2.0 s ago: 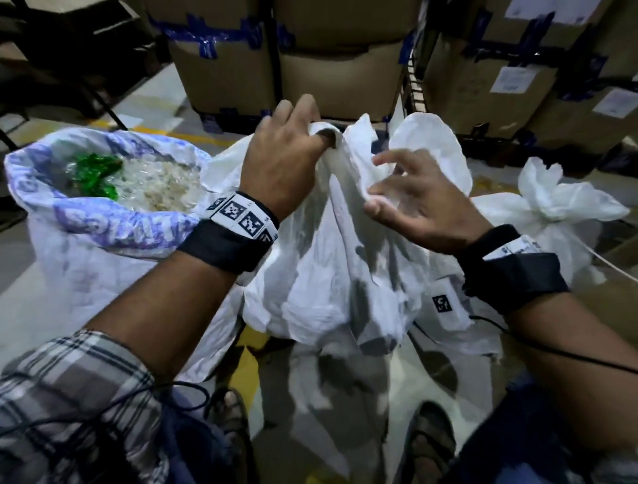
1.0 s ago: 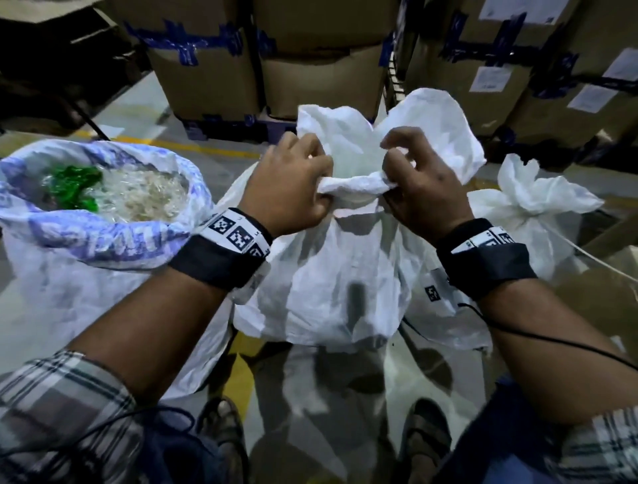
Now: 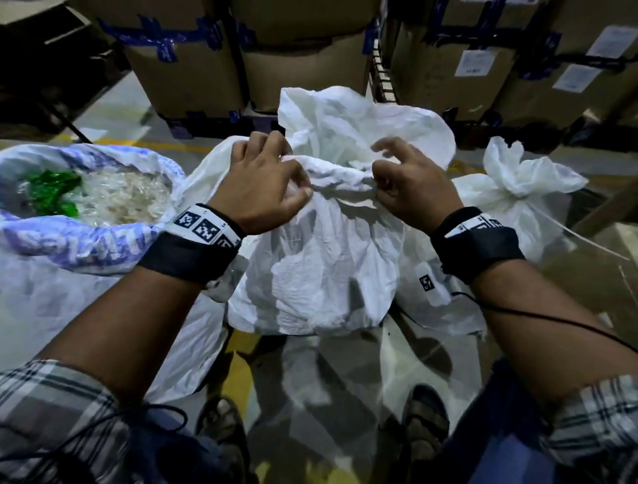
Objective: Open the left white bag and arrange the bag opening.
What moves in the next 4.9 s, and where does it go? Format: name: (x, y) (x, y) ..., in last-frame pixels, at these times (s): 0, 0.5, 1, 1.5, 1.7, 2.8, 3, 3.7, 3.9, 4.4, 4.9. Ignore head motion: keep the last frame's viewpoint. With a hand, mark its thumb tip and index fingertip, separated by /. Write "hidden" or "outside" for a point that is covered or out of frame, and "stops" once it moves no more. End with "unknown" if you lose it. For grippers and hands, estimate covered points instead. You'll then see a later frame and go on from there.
white woven sack of green plastic pieces: (324, 225) (318, 208) (319, 214) (315, 228) (312, 224) (314, 236) (309, 228) (318, 249) (314, 244) (317, 240) (324, 242)
left hand: (307, 192)/(303, 188) (283, 150)/(294, 134) (285, 181)/(300, 146) (298, 199)/(299, 191) (286, 158)/(287, 161) (316, 194)/(316, 181) (298, 159)/(295, 159) (324, 234)/(319, 204) (311, 210)/(313, 208) (307, 205)/(310, 222) (294, 211)/(299, 223)
right hand: (380, 187)/(384, 187) (394, 151)/(391, 151) (373, 194)/(355, 191) (369, 225)/(366, 210) (382, 180)/(384, 162) (373, 192)/(374, 193) (373, 179)/(370, 161) (387, 210)/(382, 203) (374, 214)/(380, 213) (402, 190)/(400, 187) (414, 171)/(442, 175)

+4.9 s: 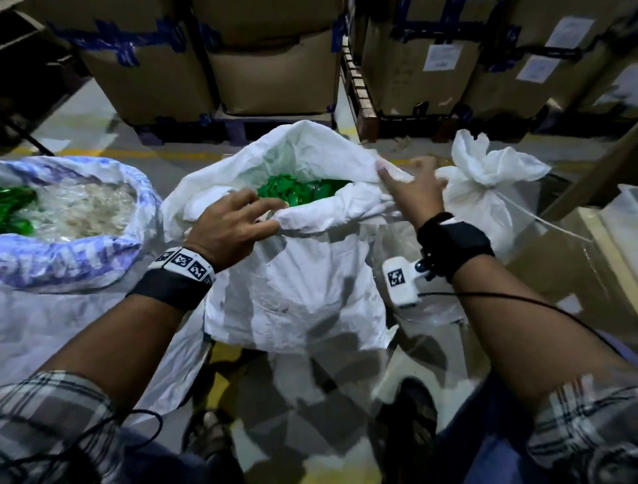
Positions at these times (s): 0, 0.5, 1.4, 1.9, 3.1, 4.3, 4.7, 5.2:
white woven sack of green plastic pieces: (297, 245) (300, 249) (299, 285) (295, 273) (291, 288) (277, 290) (284, 291) (273, 284)
left hand: (263, 216)/(270, 228) (270, 221)/(278, 233) (346, 255)/(345, 223) (317, 230)/(326, 217) (297, 274)/(295, 248) (307, 255)/(309, 234) (296, 249)/(312, 230) (293, 236)/(311, 229)
right hand: (382, 167)/(411, 170) (414, 186)/(407, 182) (394, 198)/(388, 200) (361, 173)/(381, 191) (385, 210)/(378, 203) (405, 199)/(387, 201) (391, 201)/(388, 188) (389, 211)/(386, 208)

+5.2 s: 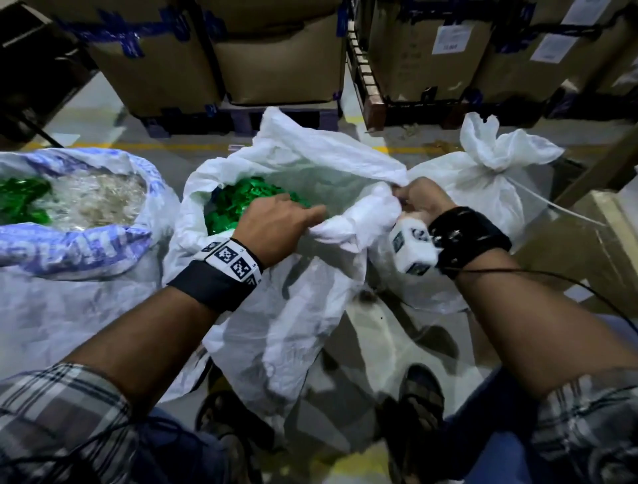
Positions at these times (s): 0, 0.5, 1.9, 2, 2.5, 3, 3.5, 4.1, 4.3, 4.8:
white woven sack of green plastic pieces: (279, 269) (298, 262) (294, 276) (293, 278) (294, 268) (297, 260) (292, 270) (307, 262) (300, 263) (296, 264)
left hand: (298, 222)/(316, 215) (286, 217)/(294, 204) (306, 250)/(311, 242) (301, 248)/(309, 249) (284, 213)/(288, 221) (252, 240)/(256, 215) (323, 271)/(328, 235) (325, 271)/(321, 237) (324, 265)/(316, 233) (329, 235)/(319, 215)
right hand: (395, 196)/(391, 193) (408, 196)/(414, 181) (380, 216)/(384, 201) (361, 214)/(369, 215) (384, 198)/(368, 190) (388, 211)/(387, 206) (361, 208)/(365, 217) (403, 203)/(407, 194) (386, 182)/(403, 167) (368, 213)/(367, 212)

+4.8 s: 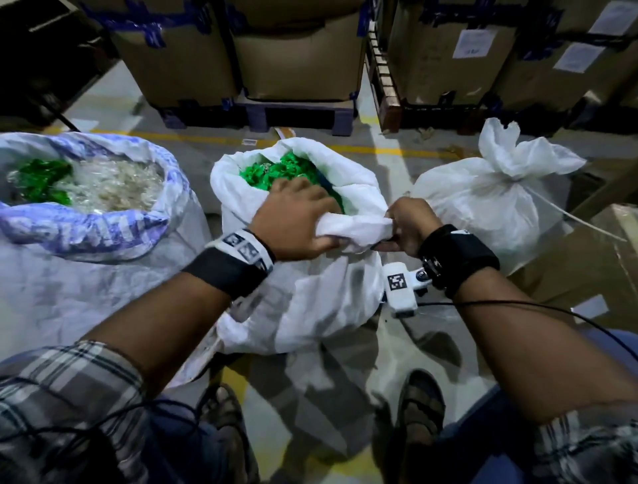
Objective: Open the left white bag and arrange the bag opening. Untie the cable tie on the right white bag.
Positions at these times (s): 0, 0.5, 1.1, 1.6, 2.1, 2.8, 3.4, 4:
white woven sack of green plastic pieces: (304, 261) (297, 254) (274, 218) (268, 215) (267, 208) (248, 191) stops
smaller white bag with tied neck: (483, 205) (483, 205) (483, 205) (483, 205) (483, 205) (503, 218) (495, 199) (450, 276)
left hand: (341, 233)/(332, 212) (239, 205)/(237, 188) (221, 204)/(212, 176) (205, 199)/(197, 178) (234, 182)/(210, 170) (454, 197)/(459, 198) (439, 191)/(444, 191) (393, 202)/(397, 202)
right hand: (382, 214)/(381, 213) (338, 245)/(324, 253) (334, 169)/(322, 163) (285, 214)/(306, 206) (306, 214)/(319, 206) (520, 187)/(532, 168) (524, 168)/(520, 162) (436, 179)/(430, 178)

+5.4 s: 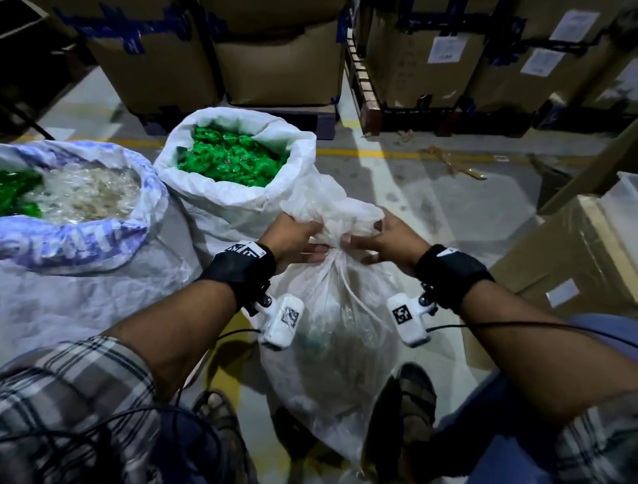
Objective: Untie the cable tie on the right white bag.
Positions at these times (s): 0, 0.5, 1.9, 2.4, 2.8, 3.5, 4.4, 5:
smaller white bag with tied neck: (334, 334) (353, 288) (352, 303) (357, 304) (358, 303) (360, 300) (378, 321) (378, 317)
white cable tie: (357, 296) hidden hidden hidden hidden hidden (396, 193) (397, 202)
left hand: (322, 226)/(325, 223) (354, 181)/(349, 183) (352, 245)/(342, 243) (345, 238)/(352, 239) (356, 238)/(361, 239) (356, 228)/(350, 234) (390, 272)/(376, 263) (382, 265)/(384, 251)
right hand: (341, 241)/(351, 214) (372, 186)/(383, 181) (369, 241)/(373, 233) (365, 238)/(379, 241) (362, 244)/(372, 239) (373, 234)/(374, 236) (403, 247)/(405, 252) (396, 250)/(393, 251)

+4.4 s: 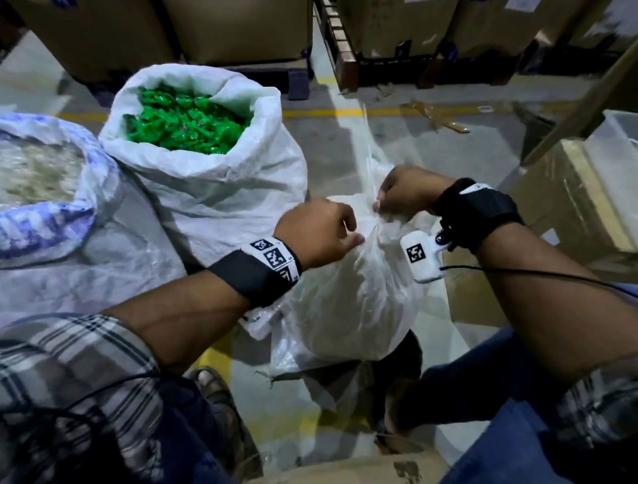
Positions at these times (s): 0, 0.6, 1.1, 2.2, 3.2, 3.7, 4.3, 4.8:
smaller white bag with tied neck: (349, 289) (349, 288) (341, 280) (341, 290) (328, 287) stops
white cable tie: (368, 150) (368, 159) (369, 134) (393, 156) (383, 215) (388, 205) (390, 205) (392, 178)
left hand: (365, 236)/(350, 228) (358, 229)/(359, 214) (352, 214)/(360, 208) (350, 256)/(346, 242) (333, 242)/(333, 231) (330, 227)/(335, 226) (330, 225)/(333, 227) (336, 236)/(340, 229)
right hand: (378, 209)/(382, 213) (371, 213)/(367, 213) (369, 195)/(372, 199) (361, 224)/(366, 222) (347, 229)/(344, 229) (346, 216)/(345, 217) (347, 219)/(345, 220) (354, 213)/(360, 222)

